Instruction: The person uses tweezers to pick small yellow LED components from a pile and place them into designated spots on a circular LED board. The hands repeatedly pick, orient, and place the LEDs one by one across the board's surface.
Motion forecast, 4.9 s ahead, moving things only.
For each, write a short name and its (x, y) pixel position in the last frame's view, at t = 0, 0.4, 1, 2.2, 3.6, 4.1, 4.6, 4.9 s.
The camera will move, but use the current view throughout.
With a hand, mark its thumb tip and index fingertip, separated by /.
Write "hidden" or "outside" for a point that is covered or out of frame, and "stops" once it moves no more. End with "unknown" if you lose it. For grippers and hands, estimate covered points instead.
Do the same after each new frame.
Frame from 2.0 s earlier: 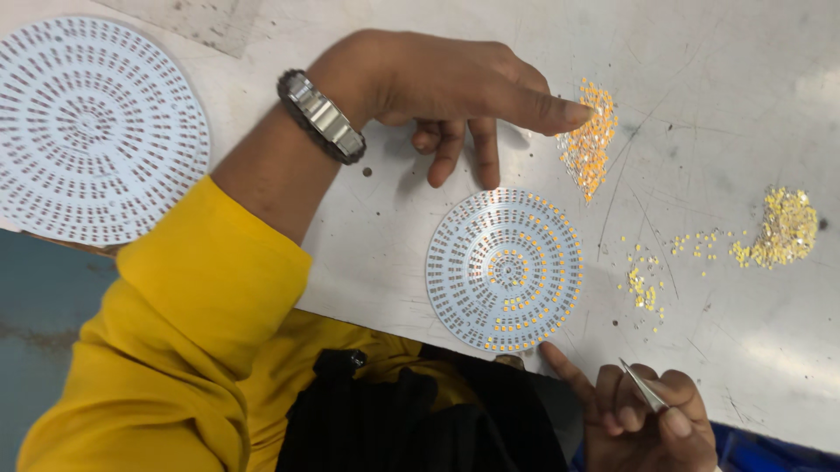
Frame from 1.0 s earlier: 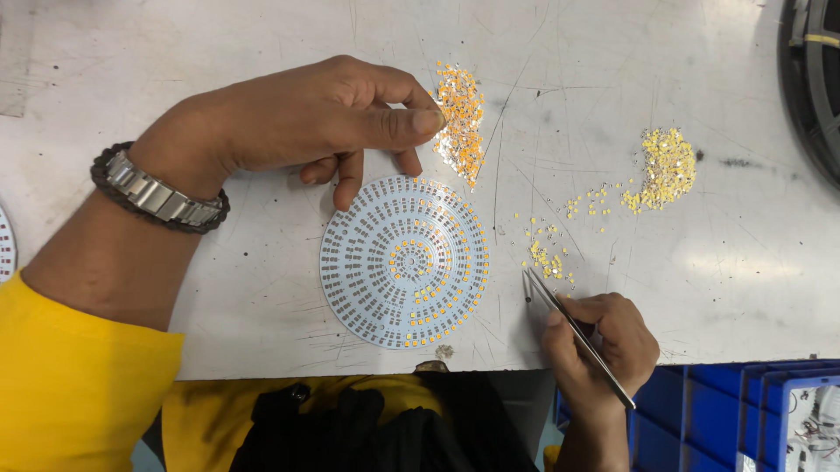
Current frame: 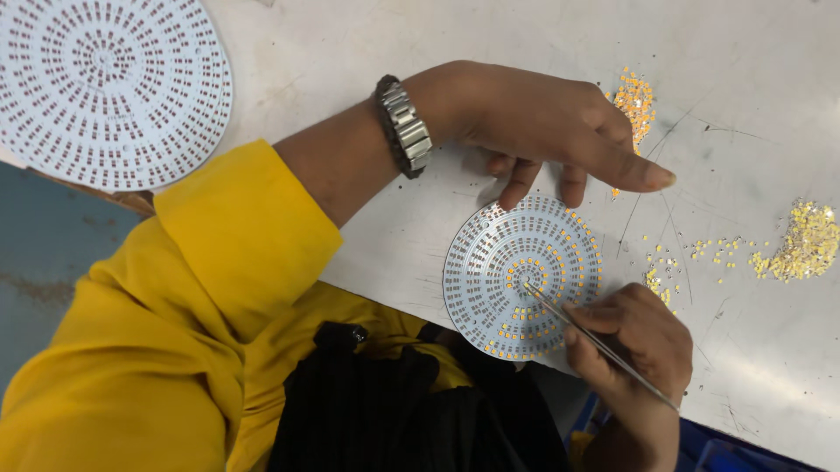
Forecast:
metal tweezers: (602, 347) (600, 348) (561, 354) (651, 341) (570, 362) (580, 341) (674, 364) (672, 330)
left hand: (657, 190)/(588, 180) (661, 188)/(595, 181) (654, 192)/(584, 184) (615, 192)/(585, 187) (641, 198)/(591, 189) (644, 200)/(596, 186) (612, 194)/(580, 188) (615, 193)/(588, 187)
right hand: (561, 325)/(577, 312) (563, 312)/(581, 310) (541, 320)/(555, 318) (636, 309)/(642, 308) (545, 330)/(555, 323) (545, 320)/(557, 301) (661, 328)/(662, 327) (657, 299)/(658, 296)

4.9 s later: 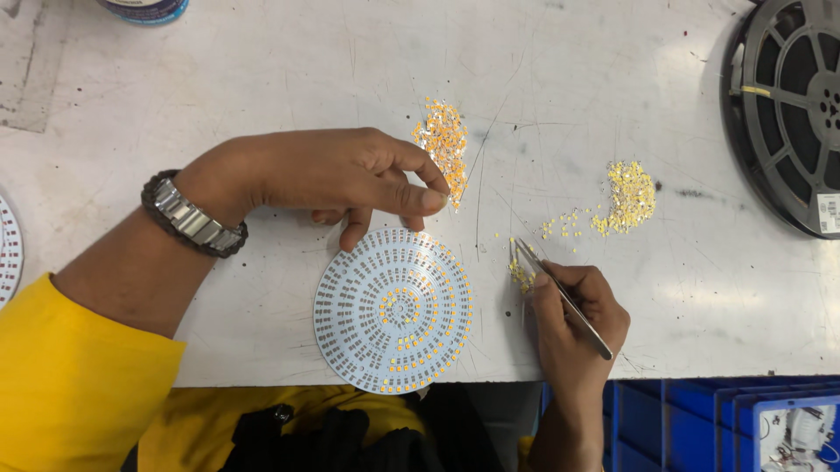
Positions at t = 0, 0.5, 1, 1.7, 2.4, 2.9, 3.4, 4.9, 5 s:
small circular LED board: (394, 311) (394, 311) (394, 311) (394, 311) (394, 311) (370, 272) (385, 272) stops
metal tweezers: (563, 299) (547, 293) (554, 289) (498, 404) (563, 424) (563, 327) (635, 361) (580, 390) (581, 398)
left hand: (439, 205)/(443, 198) (439, 204)/(440, 199) (440, 207)/(437, 204) (462, 202)/(433, 203) (450, 200)/(432, 191) (353, 98)/(371, 107) (353, 84)/(364, 101) (332, 112)/(345, 113) (330, 113)/(345, 113)
right hand: (542, 276)/(544, 272) (527, 273)/(532, 264) (530, 268)/(535, 260) (474, 369)/(484, 367) (536, 401)/(531, 384) (584, 331)/(561, 341) (624, 346)/(612, 356) (554, 365)/(564, 364) (551, 373)/(562, 370)

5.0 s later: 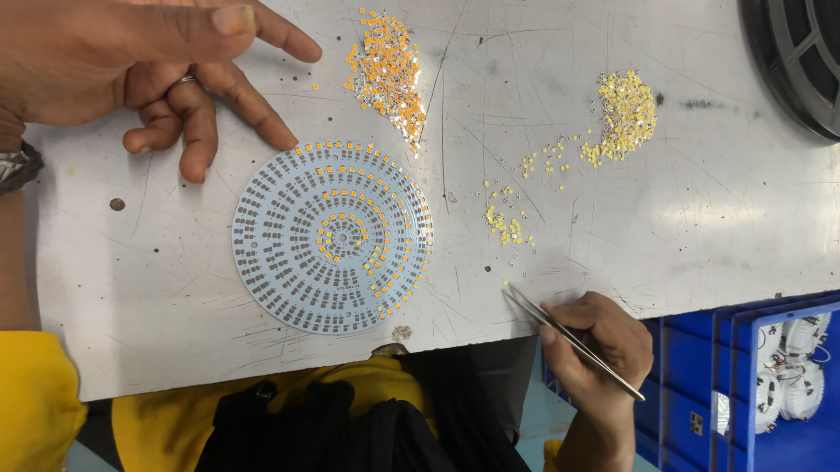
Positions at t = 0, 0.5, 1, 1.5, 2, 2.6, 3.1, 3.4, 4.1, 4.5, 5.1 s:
metal tweezers: (576, 342) (570, 342) (471, 367) (480, 366) (584, 316) (560, 330) (478, 355) (572, 314) (593, 308) (591, 298) (468, 335)
tiny yellow LED chip: (507, 282) (504, 288) (402, 300) hidden hidden hidden hidden hidden hidden hidden hidden
tiny yellow LED chip: hidden hidden hidden hidden (531, 239) (500, 260) (416, 288) hidden hidden hidden hidden
tiny yellow LED chip: hidden hidden hidden hidden hidden hidden hidden hidden (530, 239) (531, 237) (406, 267)
left hand: (243, 41)/(278, 46) (227, 42)/(306, 48) (290, 36)/(316, 52) (276, 28)/(315, 47) (260, 35)/(296, 52) (272, 26)/(312, 47) (287, 21)/(320, 42) (273, 28)/(317, 52) (271, 36)/(308, 52) (276, 36)/(314, 52) (299, 27)/(325, 46)
right hand: (544, 320)/(556, 315) (539, 324)/(554, 319) (444, 337)/(461, 334) (460, 329)/(473, 328) (564, 286)/(569, 283) (528, 298)/(537, 295) (446, 323)/(464, 322) (542, 286)/(547, 283) (569, 282)/(572, 277) (571, 275)/(574, 268) (435, 304)/(452, 303)

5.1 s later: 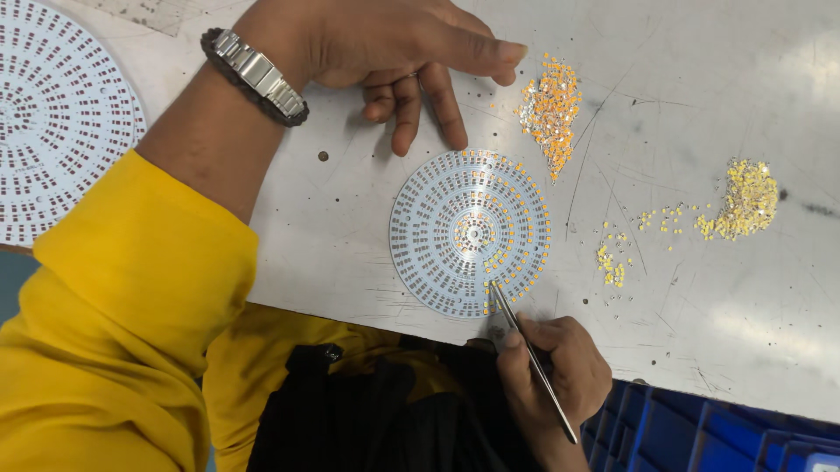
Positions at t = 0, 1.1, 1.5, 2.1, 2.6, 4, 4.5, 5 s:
metal tweezers: (534, 362) (611, 359) (599, 355) (546, 357) (612, 361) (566, 353) (602, 357) (570, 336)
tiny yellow LED chip: hidden (551, 280) (551, 279) (491, 283) hidden hidden hidden hidden
left hand: (512, 66)/(493, 80) (492, 66)/(483, 73) (492, 65)/(482, 73) (503, 69)/(476, 72) (495, 63)/(481, 72) (502, 68)/(480, 80) (496, 66)/(484, 78) (503, 69)/(480, 79)
right hand: (509, 324)/(526, 327) (589, 326)/(596, 324) (574, 323)/(581, 317) (523, 331)/(536, 326) (587, 326)/(595, 323) (541, 326)/(548, 317) (575, 332)/(586, 324) (539, 317)/(548, 309)

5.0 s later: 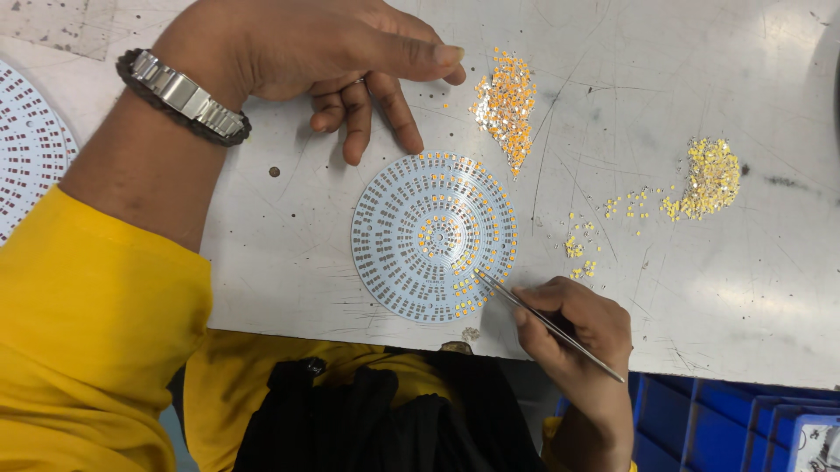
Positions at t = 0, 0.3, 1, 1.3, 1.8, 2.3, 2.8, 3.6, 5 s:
metal tweezers: (550, 326) (554, 325) (609, 366) (607, 365) (536, 369) (582, 369) (623, 361) (616, 358) (743, 316)
tiny yellow LED chip: hidden hidden (537, 306) (537, 307) (478, 299) hidden hidden hidden hidden
left hand: (451, 66)/(437, 76) (451, 68)/(433, 73) (436, 62)/(438, 71) (435, 64)/(440, 71) (450, 70)/(434, 70) (448, 63)/(441, 77) (442, 68)/(437, 71) (450, 71)/(443, 84) (443, 89)/(442, 92)
right hand: (519, 310)/(527, 302) (517, 307)/(527, 298) (575, 345)/(587, 342) (572, 347)/(585, 343) (511, 338)/(527, 340) (552, 334)/(563, 332) (600, 330)/(606, 329) (586, 327)/(593, 323) (761, 325)/(736, 306)

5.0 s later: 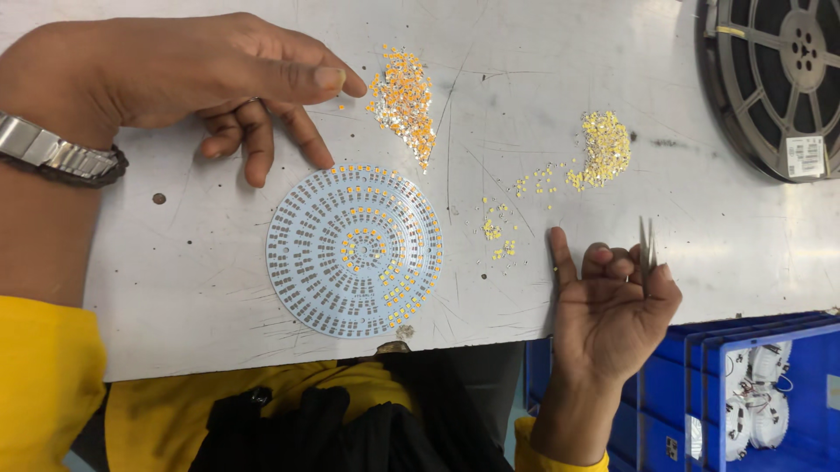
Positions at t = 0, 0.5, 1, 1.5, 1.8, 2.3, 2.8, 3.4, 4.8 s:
metal tweezers: (648, 262) (661, 285) (597, 319) (544, 333) (544, 330) (504, 353) (540, 344) (552, 317) (554, 309)
left hand: (337, 87)/(347, 90) (337, 87)/(347, 95) (345, 84)/(353, 88) (355, 92)/(372, 97) (357, 95)/(368, 98) (369, 94)/(363, 110) (365, 94)/(370, 118) (358, 107)/(368, 111) (360, 105)/(371, 114)
right hand: (664, 267)/(641, 255) (677, 276)/(647, 274) (578, 300)/(571, 295) (518, 308)/(527, 307) (519, 304)/(528, 301) (472, 331)/(486, 324) (499, 310)/(507, 308) (526, 296)/(532, 290) (528, 290)/(534, 285)

